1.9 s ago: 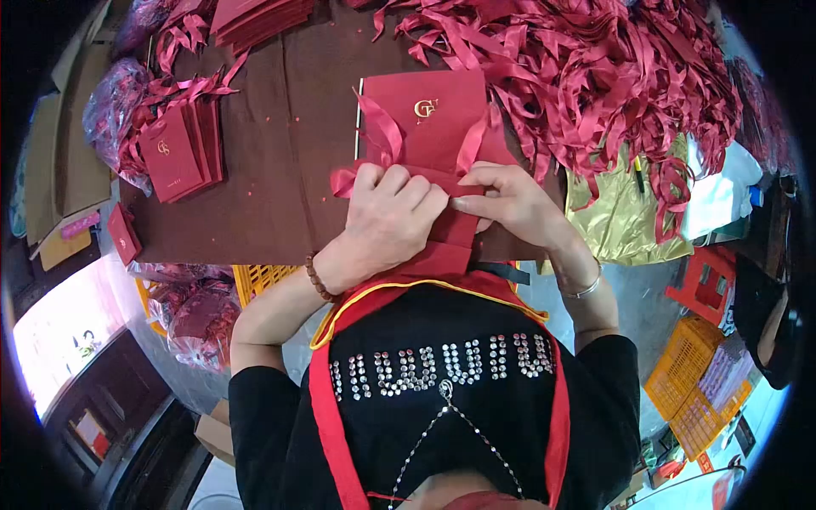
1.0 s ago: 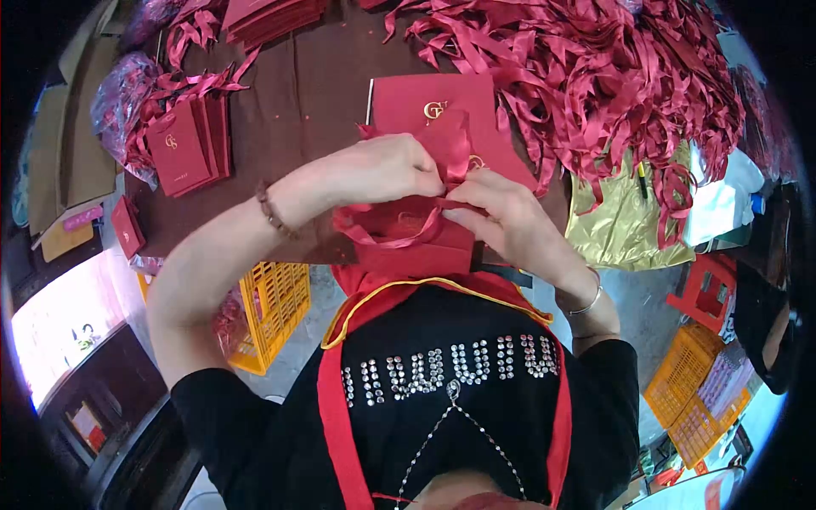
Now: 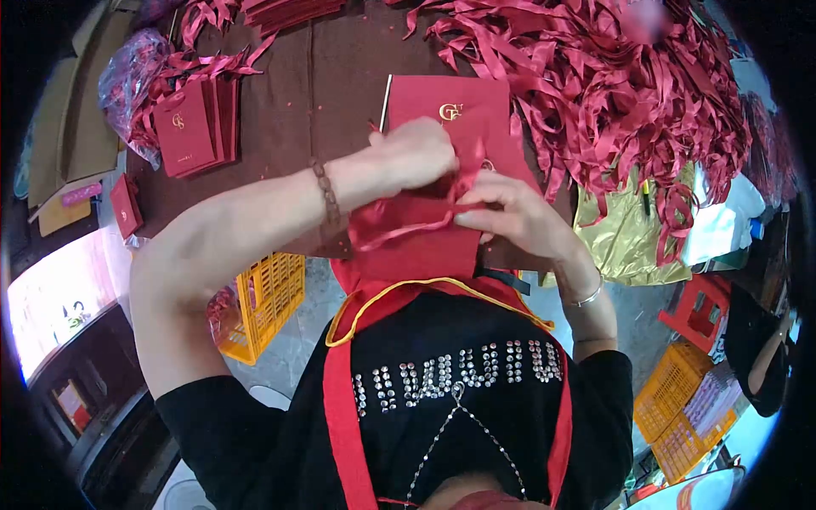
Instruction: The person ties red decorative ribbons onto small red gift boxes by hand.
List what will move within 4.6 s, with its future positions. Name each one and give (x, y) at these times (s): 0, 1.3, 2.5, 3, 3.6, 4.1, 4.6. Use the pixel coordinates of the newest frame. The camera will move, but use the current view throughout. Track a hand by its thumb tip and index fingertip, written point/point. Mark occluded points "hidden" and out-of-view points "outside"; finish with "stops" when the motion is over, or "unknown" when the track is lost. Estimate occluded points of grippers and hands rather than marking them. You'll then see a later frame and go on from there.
red paper gift bag with gold logo: (414, 233) (416, 141) hidden hidden hidden hidden hidden
red paper gift bag with gold logo: (513, 163) (513, 163) (457, 167) (485, 176) (496, 156) (477, 166) (460, 155)
red satin ribbon: (421, 227) (451, 97) hidden hidden hidden hidden hidden
red satin ribbon: hidden hidden hidden hidden (566, 175) (529, 114) (234, 153)
left hand: (450, 171)/(443, 171) (352, 155)/(365, 128) (401, 150)/(392, 117) (418, 141)/(409, 118) (430, 117)/(426, 94) (536, 94)/(541, 70) (125, 148)/(113, 68)
right hand: (461, 220)/(455, 214) (486, 145)/(484, 121) (505, 161)/(523, 123) (493, 171)/(533, 130) (593, 153)/(594, 149) (508, 168)/(515, 146) (500, 135)/(497, 119)

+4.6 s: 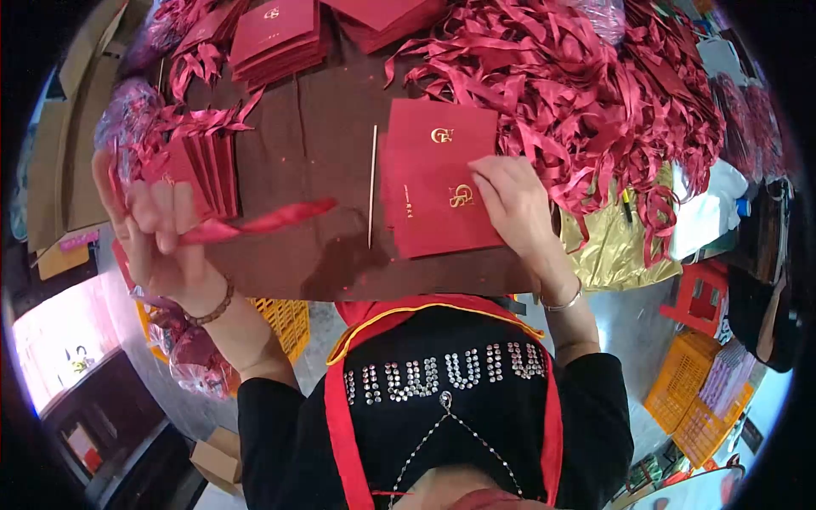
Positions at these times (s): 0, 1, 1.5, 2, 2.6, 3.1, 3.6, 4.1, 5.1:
red paper gift bag with gold logo: (446, 204) (420, 250) (424, 259) (431, 269) (426, 253) (433, 254) (443, 272) stops
red satin ribbon: (249, 224) (316, 182) (328, 186) (332, 189) (326, 183) (327, 206) (348, 246) (332, 224) (334, 220)
left hand: (147, 224)/(121, 142) (380, 214)/(378, 205) (386, 220)/(389, 218) (389, 219)/(393, 219) (357, 208)/(364, 205) (377, 234)/(382, 232) (399, 285)/(401, 281) (408, 246)/(404, 241) (416, 242)/(410, 240)
right hand: (481, 177)/(477, 163) (437, 243)/(436, 208) (445, 245)/(439, 215) (442, 224)/(435, 210) (442, 195)/(435, 188) (445, 153)/(442, 136) (445, 232)/(442, 209) (443, 236)/(433, 215) (440, 240)/(429, 228)

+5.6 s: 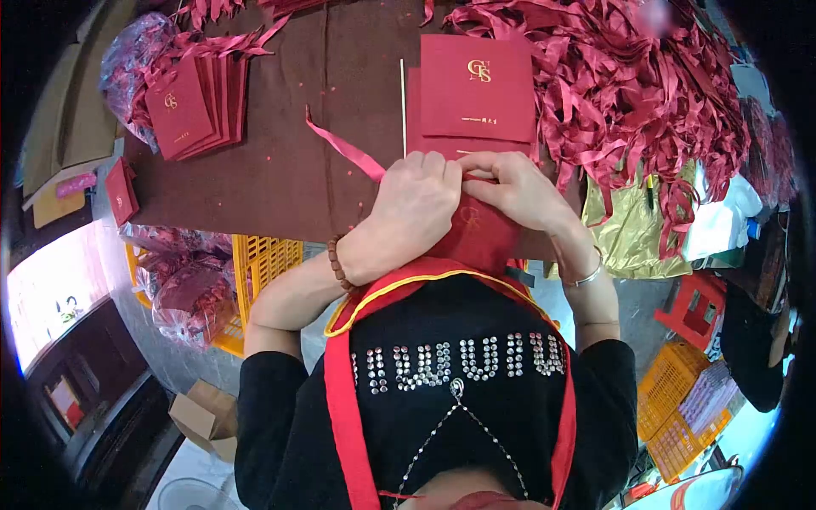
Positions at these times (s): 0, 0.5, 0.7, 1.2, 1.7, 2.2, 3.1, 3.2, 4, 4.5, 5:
red paper gift bag with gold logo: (474, 229) (475, 227) (473, 230) (457, 233) (456, 228) (448, 228) (438, 223) (436, 221) (429, 220) (424, 213) (424, 214)
red satin ribbon: (354, 153) (361, 146) (359, 146) (421, 209) (422, 208) (421, 203) (407, 193) (402, 187) (384, 183) (360, 218) (377, 194)
left hand: (435, 193)/(441, 182) (446, 192)/(444, 183) (446, 190)/(442, 185) (437, 194)/(448, 192) (441, 198)/(432, 198) (445, 195)/(435, 194) (404, 108)/(414, 104) (400, 123)/(401, 92) (384, 192)/(393, 148) (260, 265)/(288, 238) (363, 202)/(360, 176)
right hand: (469, 187)/(456, 169) (472, 186)/(459, 170) (468, 192)/(457, 177) (458, 211)/(449, 195) (463, 215)/(450, 194) (459, 211)/(446, 194) (443, 191)/(431, 180) (437, 185)/(424, 172) (478, 208)/(481, 184) (469, 194)/(469, 174) (469, 197)/(470, 176)

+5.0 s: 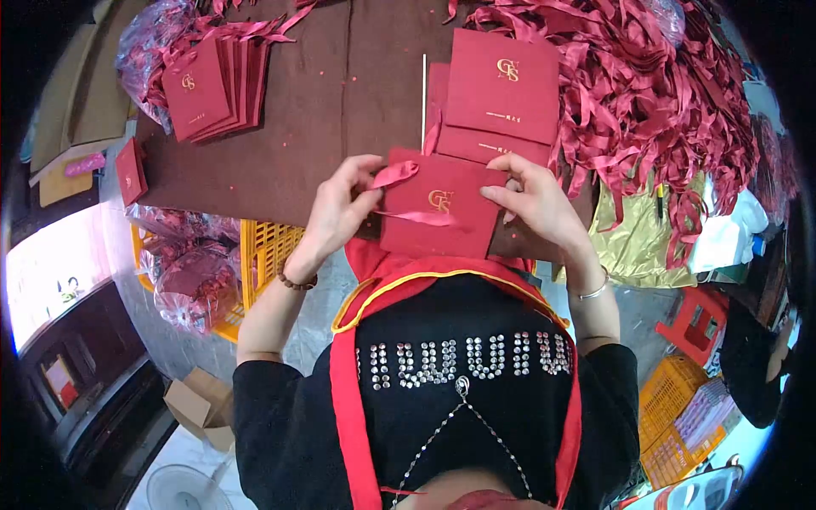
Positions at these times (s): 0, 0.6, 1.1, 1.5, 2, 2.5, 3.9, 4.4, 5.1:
red paper gift bag with gold logo: (440, 208) (438, 207) (438, 208) (444, 210) (461, 217) (465, 216) (460, 220) (457, 230) (436, 235)
red satin ribbon: (393, 185) (348, 190) (339, 151) (409, 169) (399, 159) (398, 159) (418, 139) (419, 178) (419, 232)
left hand: (379, 192)/(377, 166) (270, 221)/(284, 219) (241, 124)/(270, 117) (428, 171)/(431, 163) (464, 192)/(458, 186) (463, 189)/(455, 189) (451, 198)/(451, 177) (454, 208)/(461, 181) (451, 202)/(445, 210)
right hand: (485, 193)/(487, 173) (483, 190)/(485, 172) (485, 191)/(487, 175) (484, 189)/(490, 176) (488, 192)/(489, 176) (485, 190)/(485, 174) (473, 199)/(474, 184) (476, 206)/(473, 191) (470, 224)/(466, 208)

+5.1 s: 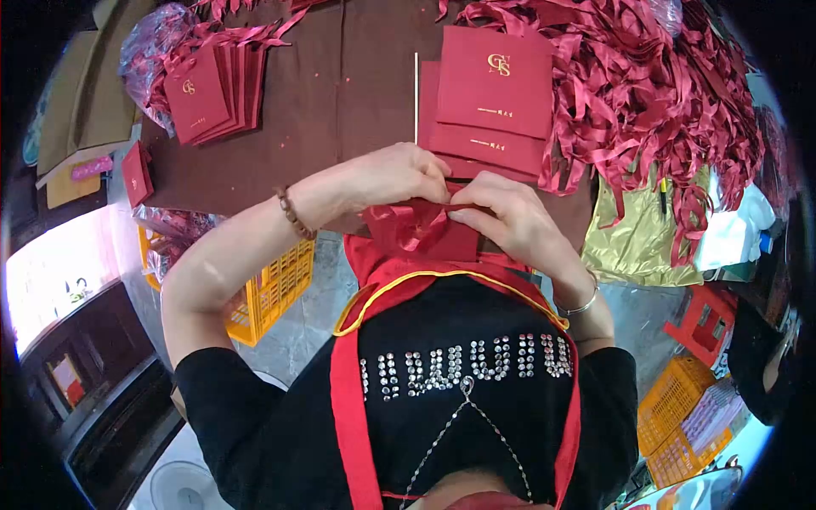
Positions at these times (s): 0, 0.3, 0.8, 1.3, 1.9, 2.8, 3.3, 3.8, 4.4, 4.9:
red paper gift bag with gold logo: (427, 232) (425, 235) (415, 222) (441, 172) (472, 157) (473, 172) (473, 172) (473, 172) (470, 173) (462, 202)
red satin ribbon: (414, 229) (431, 237) (453, 173) (517, 102) (485, 87) (485, 87) (485, 87) (485, 87) (485, 87) (473, 111)
red satin ribbon: hidden hidden hidden hidden hidden (592, 88) (456, 136) (369, 172) (399, 143) (413, 147)
left hand: (440, 198)/(436, 207) (444, 185)/(437, 190) (479, 57)/(476, 59) (374, 102)/(400, 109) (426, 157)/(418, 122) (579, 85)/(593, 73) (359, 139)/(358, 133) (317, 119)/(308, 99) (396, 149)/(408, 119) (433, 148)/(421, 130)
right hand: (460, 220)/(457, 204) (464, 221)/(459, 208) (460, 216)/(456, 204) (530, 169)/(528, 156) (594, 130)/(591, 113) (519, 174)/(515, 130) (557, 116)/(531, 100) (430, 252)/(415, 219) (481, 133)/(489, 105) (462, 174)/(469, 156)

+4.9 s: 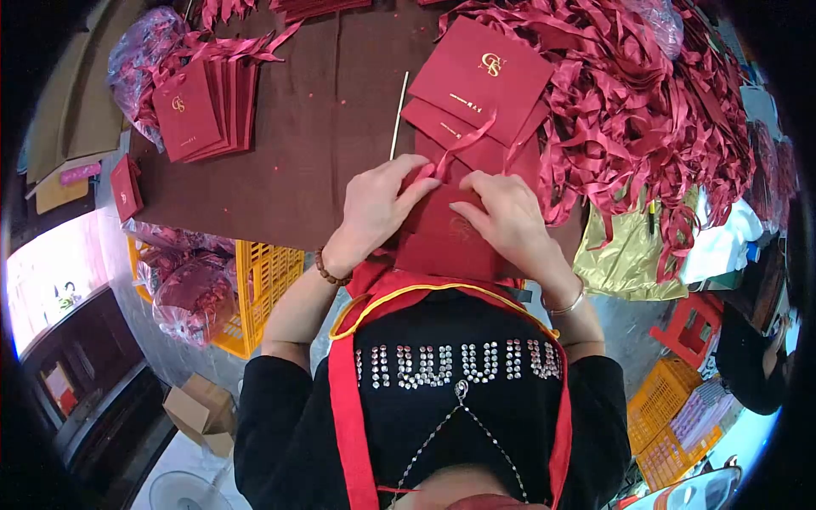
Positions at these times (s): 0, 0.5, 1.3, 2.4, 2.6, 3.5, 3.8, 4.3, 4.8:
red paper gift bag with gold logo: (456, 229) (459, 235) (460, 237) (460, 238) (460, 237) (465, 240) (465, 241) (465, 245) (454, 246)
red satin ribbon: (411, 178) (405, 210) (385, 281) hidden hidden hidden hidden hidden hidden
left hand: (431, 181)/(418, 161) (421, 211)/(419, 194) (426, 202)/(425, 191) (436, 208)/(432, 205) (435, 209)/(431, 206) (436, 213)/(433, 213) (434, 212)/(433, 207) (433, 219)/(440, 207) (437, 202)/(427, 197)
right hand: (458, 207)/(466, 189) (471, 195)/(463, 186) (469, 195)/(459, 189) (463, 205)/(456, 191) (463, 204)/(454, 188) (467, 207)/(454, 190) (468, 209)/(457, 192) (465, 214)/(452, 195) (462, 215)/(457, 201)

